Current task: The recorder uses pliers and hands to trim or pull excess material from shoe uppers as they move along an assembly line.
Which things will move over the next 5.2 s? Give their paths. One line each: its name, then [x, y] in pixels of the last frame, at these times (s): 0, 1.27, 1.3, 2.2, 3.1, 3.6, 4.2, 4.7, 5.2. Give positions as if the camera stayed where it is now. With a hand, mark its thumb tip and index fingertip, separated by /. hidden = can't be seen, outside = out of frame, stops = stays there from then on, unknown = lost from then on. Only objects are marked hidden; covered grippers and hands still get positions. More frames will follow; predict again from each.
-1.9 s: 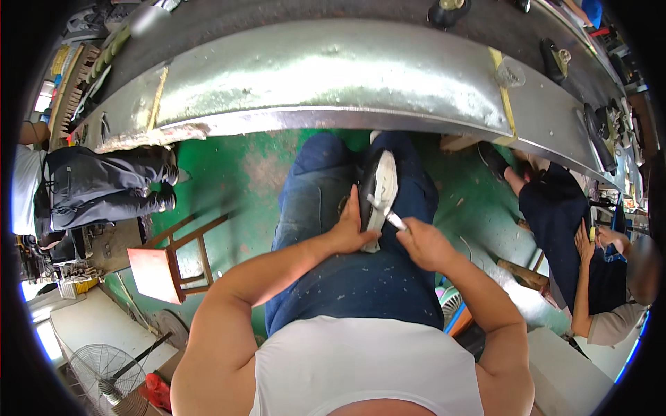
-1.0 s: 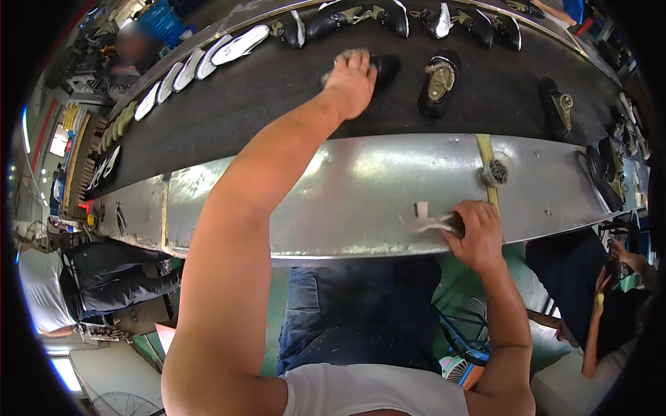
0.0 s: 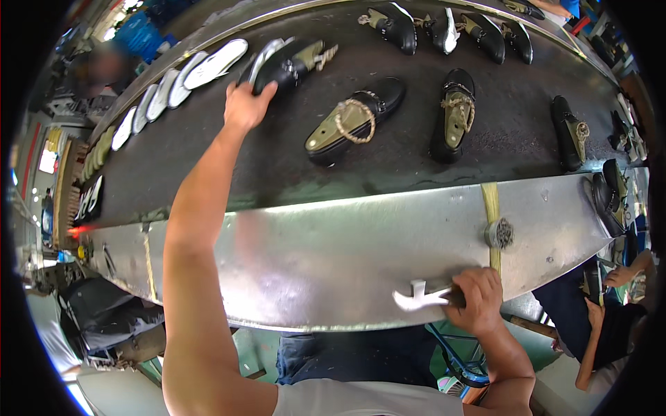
metal lasting pliers: [429, 298] [401, 337] [403, 336] [379, 370] [370, 351] [379, 355] [402, 327] [395, 367] [379, 367]
black shoe on last, white underside: [289, 66] [301, 356] [312, 359] [338, 380] [339, 374] [351, 371] [372, 353] [376, 354] [372, 344]
black shoe on last, white underside: [261, 62] [191, 290] stops
left hand: [274, 88]/[251, 90] [304, 364]/[293, 340] [312, 367]/[298, 341] [337, 354]/[331, 327] [337, 347]/[339, 327] [352, 346]/[351, 323] [356, 369]/[357, 331] [367, 367]/[354, 336] [346, 340]/[355, 328]
right hand: [451, 299]/[457, 280] [392, 356]/[397, 348] [394, 355]/[398, 348] [384, 389]/[384, 376] [376, 367]/[377, 356] [380, 380]/[383, 370] [394, 350]/[407, 330] [409, 376]/[405, 359] [392, 380]/[392, 367]

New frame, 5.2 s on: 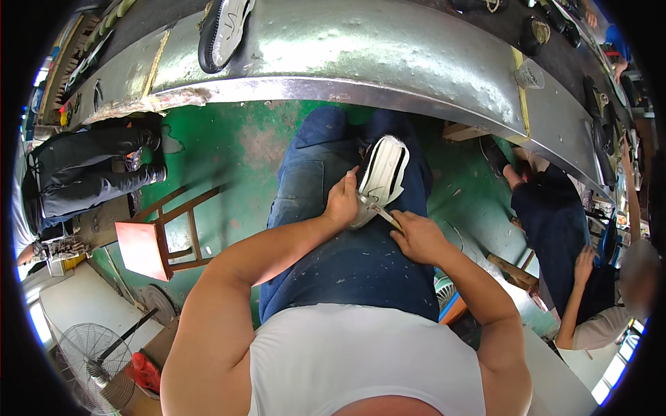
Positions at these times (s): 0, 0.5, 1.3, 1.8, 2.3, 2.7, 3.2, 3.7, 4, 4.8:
metal lasting pliers: [383, 213] [402, 185] [407, 173] [430, 203] [420, 199] [403, 199] [389, 200] [392, 198] [413, 201] [406, 213]
left hand: [351, 172]/[358, 169] [372, 189]/[371, 163] [374, 201]/[366, 165] [354, 209]/[358, 166] [376, 189]/[373, 162] [369, 188]/[366, 186] [365, 176]/[360, 159] [370, 183]/[366, 154] [381, 184]/[385, 156] [383, 185]/[372, 162]
right hand: [396, 233]/[397, 216] [421, 204]/[418, 185] [410, 192]/[416, 190] [411, 224]/[417, 212] [421, 221]/[420, 210] [414, 227]/[416, 223] [390, 216]/[396, 214] [393, 219]/[393, 218] [416, 217]/[409, 222] [414, 234]/[416, 231]

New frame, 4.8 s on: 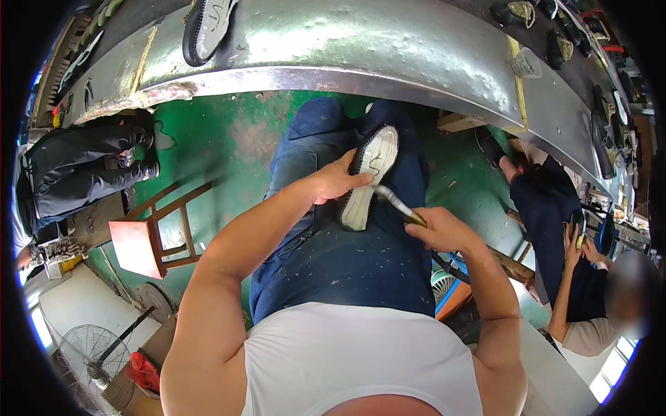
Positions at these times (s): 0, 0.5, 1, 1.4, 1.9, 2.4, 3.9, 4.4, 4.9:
metal lasting pliers: [400, 206] [391, 218] [398, 181] [411, 191] [408, 183] [409, 181] [377, 166] [405, 149] [400, 149]
black shoe on last, white underside: [368, 176] [376, 178] [372, 177] [381, 140] outside outside stops
black shoe on last, white underside: [209, 27] [209, 27] [209, 27] [209, 27] [209, 27] [190, 39] [350, 176] [358, 176] [366, 171]
left hand: [376, 177]/[365, 153] [365, 204]/[352, 168] [361, 211]/[353, 164] [343, 140]/[353, 114] outside outside [351, 142]/[356, 121] [361, 142]/[365, 119] [349, 175]/[359, 142]
right hand: [407, 227]/[410, 225] [402, 230]/[411, 230] [404, 202]/[404, 204] [415, 196]/[404, 204] [414, 193]/[402, 203] [415, 190]/[402, 200] [383, 190]/[387, 180] [398, 186]/[397, 182] [377, 177]/[402, 162]

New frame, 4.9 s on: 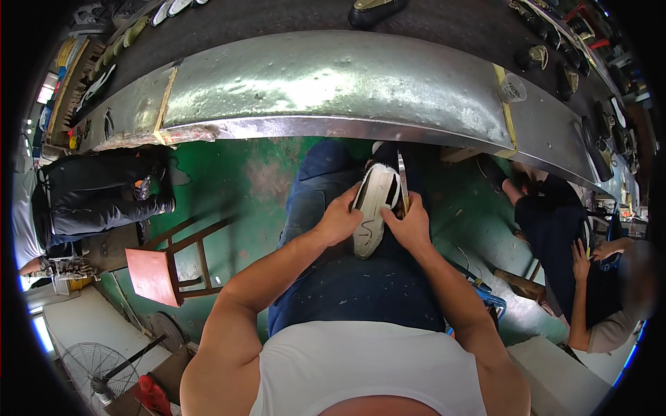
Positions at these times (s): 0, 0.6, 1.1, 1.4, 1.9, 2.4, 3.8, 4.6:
metal lasting pliers: [403, 185] [400, 227] [392, 219] [383, 224] [392, 203] [397, 175] [400, 209] [403, 221]
black shoe on last, white underside: [374, 208] [380, 208] [385, 208] [378, 206] [380, 203] [379, 204] [375, 192] [379, 207]
left hand: [358, 213]/[365, 182] [370, 238]/[359, 197] [371, 233]/[366, 199] [347, 192]/[363, 198] [364, 199]/[362, 184] [382, 212]/[376, 180] [350, 228]/[350, 183] [369, 200]/[360, 205]
right hand: [384, 213]/[406, 197] [415, 243]/[413, 220] [423, 237]/[417, 218] [393, 244]/[397, 236] [408, 222]/[410, 206] [403, 205]/[412, 207] [405, 229]/[403, 233] [410, 246]/[409, 244]

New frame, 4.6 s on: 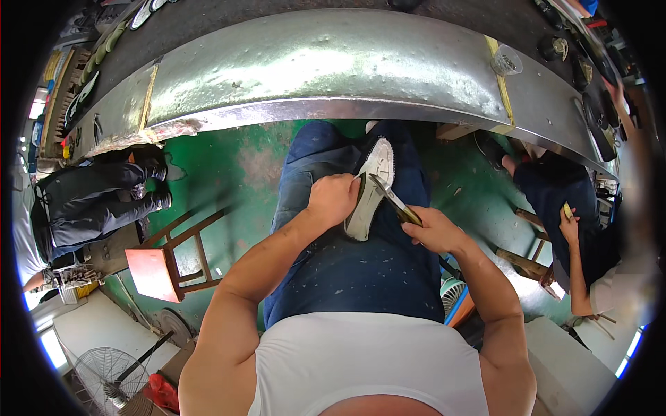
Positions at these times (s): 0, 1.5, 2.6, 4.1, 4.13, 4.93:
metal lasting pliers: [395, 202] [386, 164] [397, 225] [461, 106] [460, 101] [468, 118]
black shoe on last, white underside: [369, 187] [371, 192] [375, 194] [376, 2] outside outside
left hand: [358, 181]/[350, 187] [379, 174]/[360, 164] [380, 192]/[362, 163] [361, 6]/outside outside outside
right hand: [404, 227]/[403, 225] [398, 178]/[408, 182] [414, 242]/[417, 231] [464, 126]/[480, 102] [465, 118]/[481, 94] [475, 126]/[488, 107]

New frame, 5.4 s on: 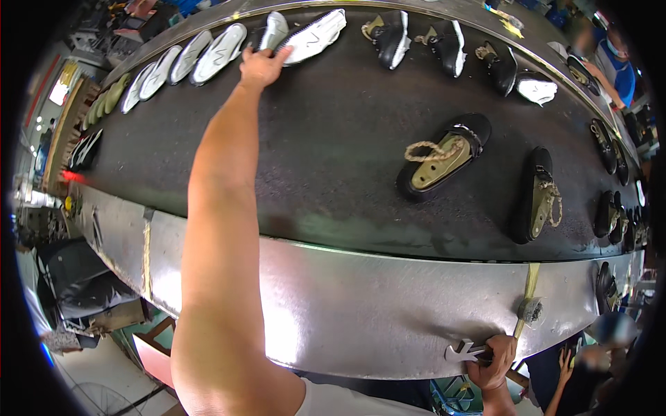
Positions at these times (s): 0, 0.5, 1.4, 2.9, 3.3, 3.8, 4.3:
metal lasting pliers: [470, 354] [468, 330] [397, 380] [401, 384] [394, 386] [402, 412] [400, 370]
black shoe on last, white underside: [310, 38] [258, 302] outside [370, 399] [370, 400] outside [369, 385]
black shoe on last, white underside: [267, 36] [222, 215] [204, 270] stops
left hand: [296, 52]/[274, 51] [232, 262]/[214, 247] [352, 388]/[347, 354] [378, 372]/[386, 354] [378, 378]/[388, 360] outside [375, 373]/[372, 347]
right hand: [472, 357]/[490, 344] [469, 340]/[490, 329] [373, 399]/[388, 382] [392, 399]/[392, 395] [392, 400]/[396, 394] [401, 415]/[399, 406] [381, 390]/[392, 376]

